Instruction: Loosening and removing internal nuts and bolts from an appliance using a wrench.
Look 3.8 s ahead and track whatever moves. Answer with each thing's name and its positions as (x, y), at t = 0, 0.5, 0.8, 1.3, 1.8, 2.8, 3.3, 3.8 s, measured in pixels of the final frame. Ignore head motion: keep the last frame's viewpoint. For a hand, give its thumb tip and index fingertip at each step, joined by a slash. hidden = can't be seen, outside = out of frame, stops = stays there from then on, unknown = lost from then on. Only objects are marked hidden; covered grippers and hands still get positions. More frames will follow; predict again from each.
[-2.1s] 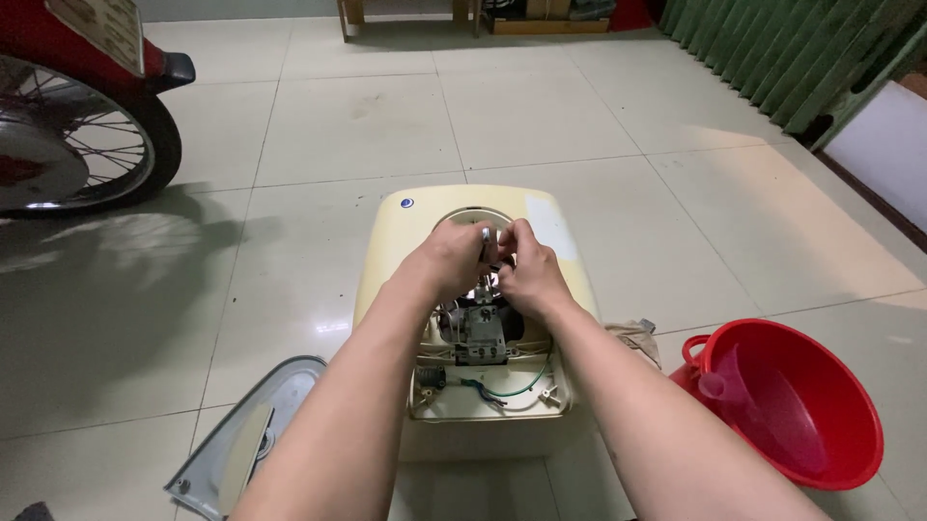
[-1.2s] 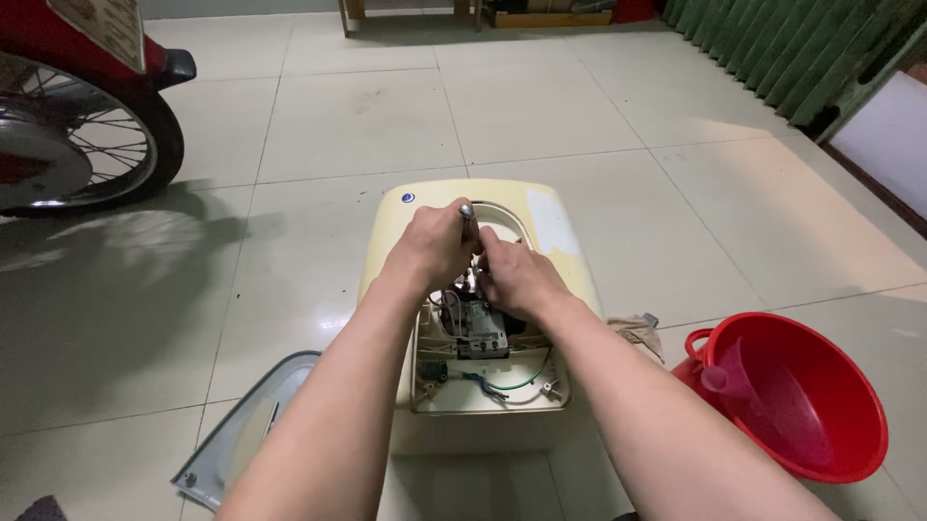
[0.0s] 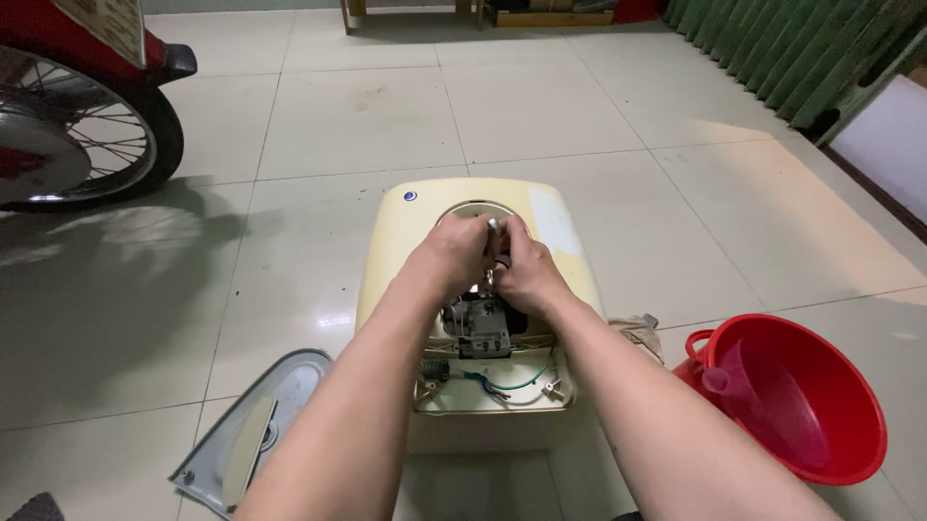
metal socket wrench: (491, 237) (484, 237) (483, 239) (481, 234) (494, 235) (469, 238) (485, 244) (475, 241)
left hand: (484, 255)/(489, 242) (483, 260)/(487, 243) (482, 265)/(482, 247) (483, 258)/(483, 245) (485, 250)/(491, 230) (478, 258)/(480, 248) (490, 272)/(492, 262) (483, 268)/(486, 250)

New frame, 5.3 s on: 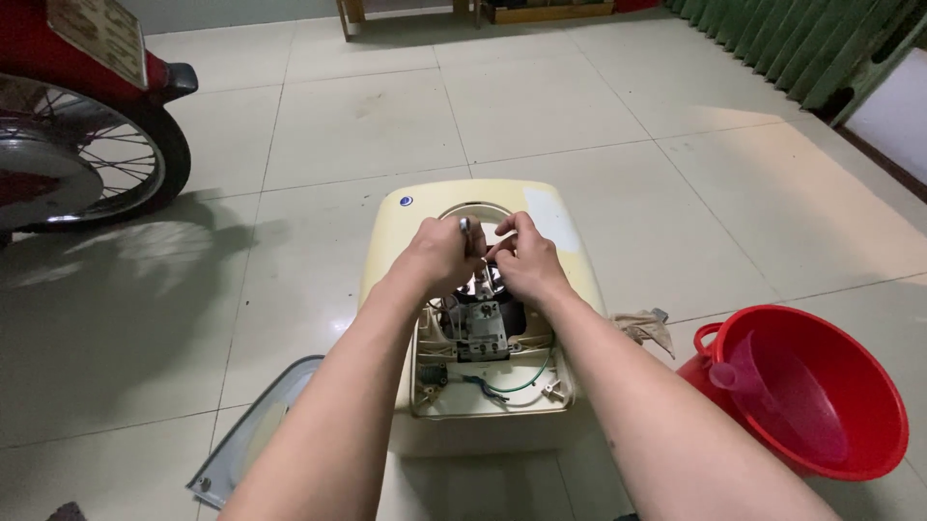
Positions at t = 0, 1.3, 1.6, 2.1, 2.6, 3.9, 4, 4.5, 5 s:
metal socket wrench: (468, 239) (470, 243) (481, 234) (444, 221) (448, 223) (459, 233) (463, 234) (489, 242) (463, 235)
left hand: (477, 263)/(477, 257) (476, 263)/(482, 258) (478, 256)/(479, 252) (454, 239)/(460, 243) (458, 236)/(463, 240) (468, 256)/(475, 252) (472, 259)/(478, 254) (483, 264)/(485, 250) (471, 241)/(468, 231)
right hand: (505, 257)/(496, 236) (504, 258)/(491, 239) (494, 268)/(486, 241) (488, 278)/(488, 257) (494, 278)/(490, 252) (496, 272)/(494, 237) (501, 269)/(500, 238) (505, 273)/(498, 235) (496, 283)/(490, 255)

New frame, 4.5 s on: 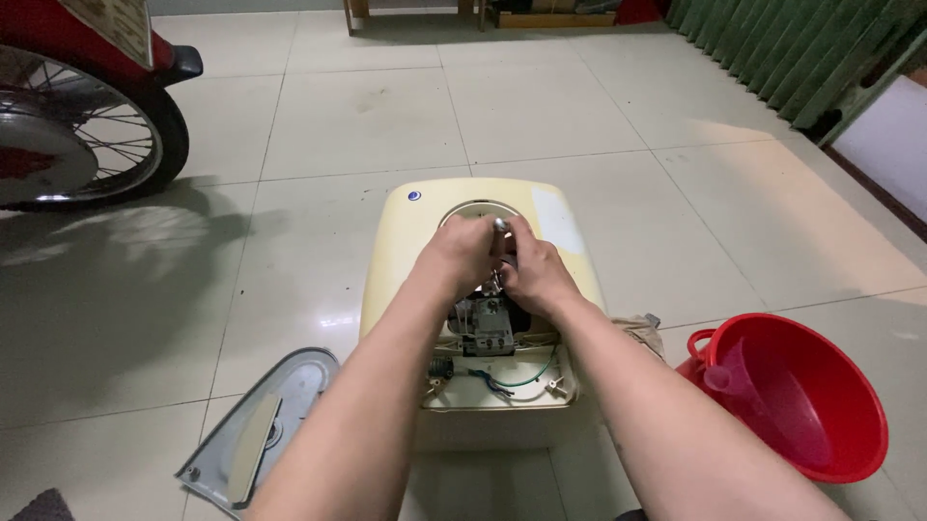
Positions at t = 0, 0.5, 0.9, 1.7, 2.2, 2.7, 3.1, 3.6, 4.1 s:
metal socket wrench: (497, 239) (473, 230) (464, 236) (478, 228) (494, 229) (471, 207) (465, 209) (473, 220) (494, 230)
left hand: (490, 260)/(493, 247) (480, 236)/(478, 227) (466, 235)/(472, 232) (488, 252)/(485, 249) (495, 258)/(489, 249) (482, 233)/(480, 232) (471, 238)/(475, 232) (477, 249)/(481, 248) (498, 258)/(492, 251)
right hand: (510, 270)/(506, 232) (502, 280)/(497, 251) (499, 273)/(494, 250) (516, 262)/(510, 238) (511, 265)/(505, 242) (495, 280)/(494, 251) (501, 277)/(495, 251) (516, 261)/(515, 232) (515, 262)/(507, 237)

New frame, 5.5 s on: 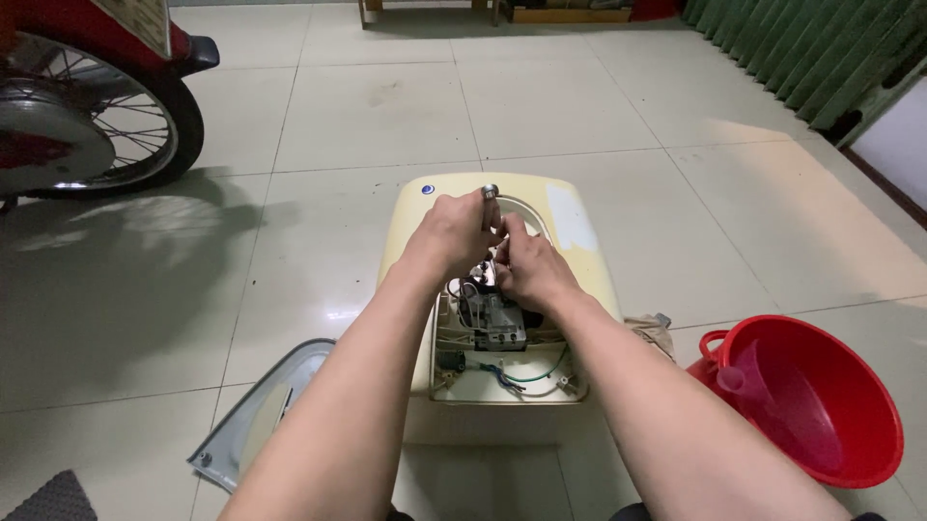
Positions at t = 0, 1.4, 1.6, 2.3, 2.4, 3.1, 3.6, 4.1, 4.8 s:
metal socket wrench: (488, 210) (507, 223) (502, 220) (481, 205) (480, 205) (486, 210) (497, 218) (503, 223) (494, 217)
left hand: (496, 239)/(490, 229) (501, 252)/(504, 242) (504, 251)/(499, 238) (487, 235)/(483, 220) (488, 231)/(484, 221) (487, 238)/(486, 229) (506, 247)/(500, 239) stops
right hand: (502, 275)/(500, 242) (513, 264)/(513, 244) (509, 267)/(513, 241) (507, 276)/(505, 253) (506, 275)/(505, 252) (506, 273)/(502, 242) (523, 251)/(521, 231) (519, 251)/(519, 231) (519, 253)/(514, 233)

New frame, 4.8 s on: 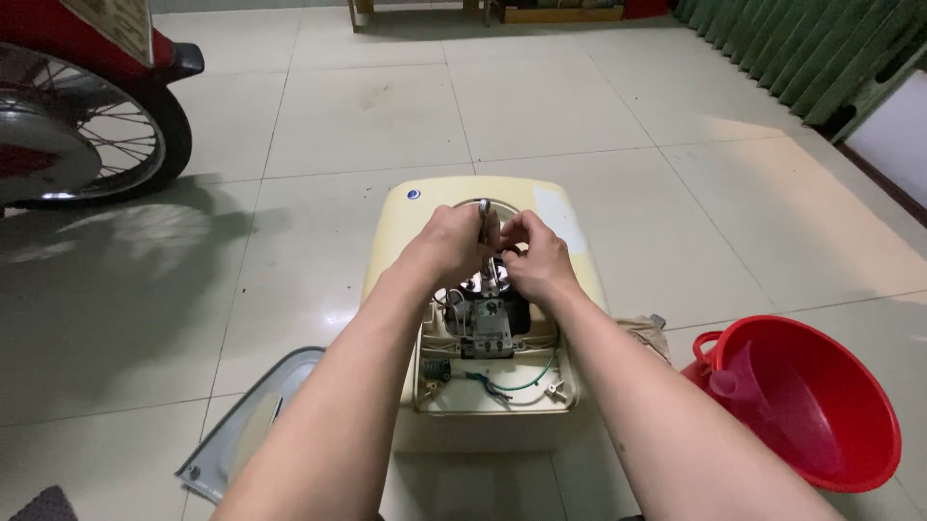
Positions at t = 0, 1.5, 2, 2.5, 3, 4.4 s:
metal socket wrench: (484, 221) (457, 201) (482, 216) (485, 221) (484, 212) (476, 215)
left hand: (492, 252)/(489, 248) (470, 226)/(467, 218) (491, 245)/(490, 240) (492, 253)/(489, 246) (499, 246)/(486, 237) (482, 242)/(483, 241)

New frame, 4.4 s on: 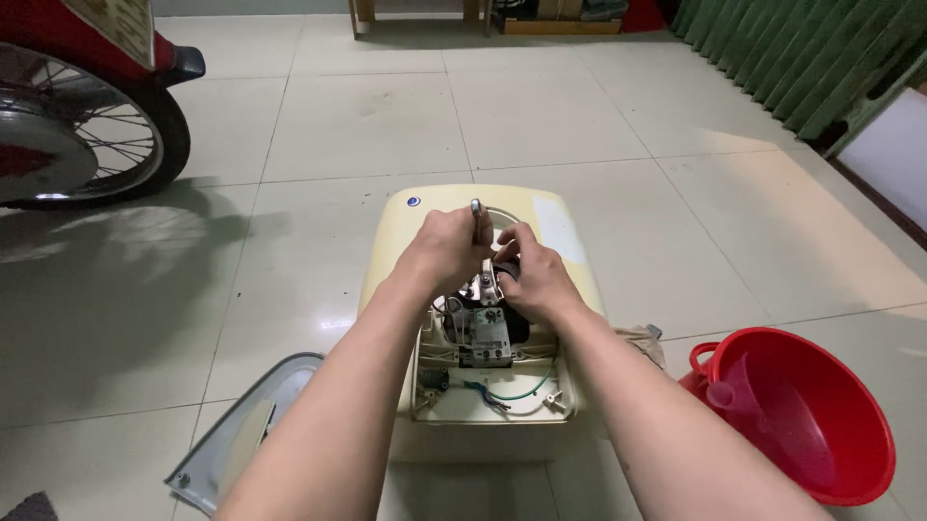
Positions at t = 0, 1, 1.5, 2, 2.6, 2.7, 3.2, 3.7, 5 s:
metal socket wrench: (477, 223) (477, 207) (463, 207) (466, 212) (482, 230) (485, 228) (485, 224) (467, 211) (496, 232)
left hand: (482, 250)/(483, 249) (490, 235)/(488, 227) (474, 234)/(473, 231) (477, 242)/(474, 233) (492, 261)/(492, 257) (496, 260)/(492, 257) (498, 258)/(491, 245) (479, 240)/(477, 229) (496, 264)/(494, 254)
right hand: (506, 279)/(505, 244) (498, 288)/(496, 258) (502, 284)/(493, 254) (495, 286)/(489, 255) (505, 277)/(500, 252) (503, 278)/(499, 253) (501, 282)/(501, 255) (495, 284)/(496, 259) (511, 268)/(504, 251)

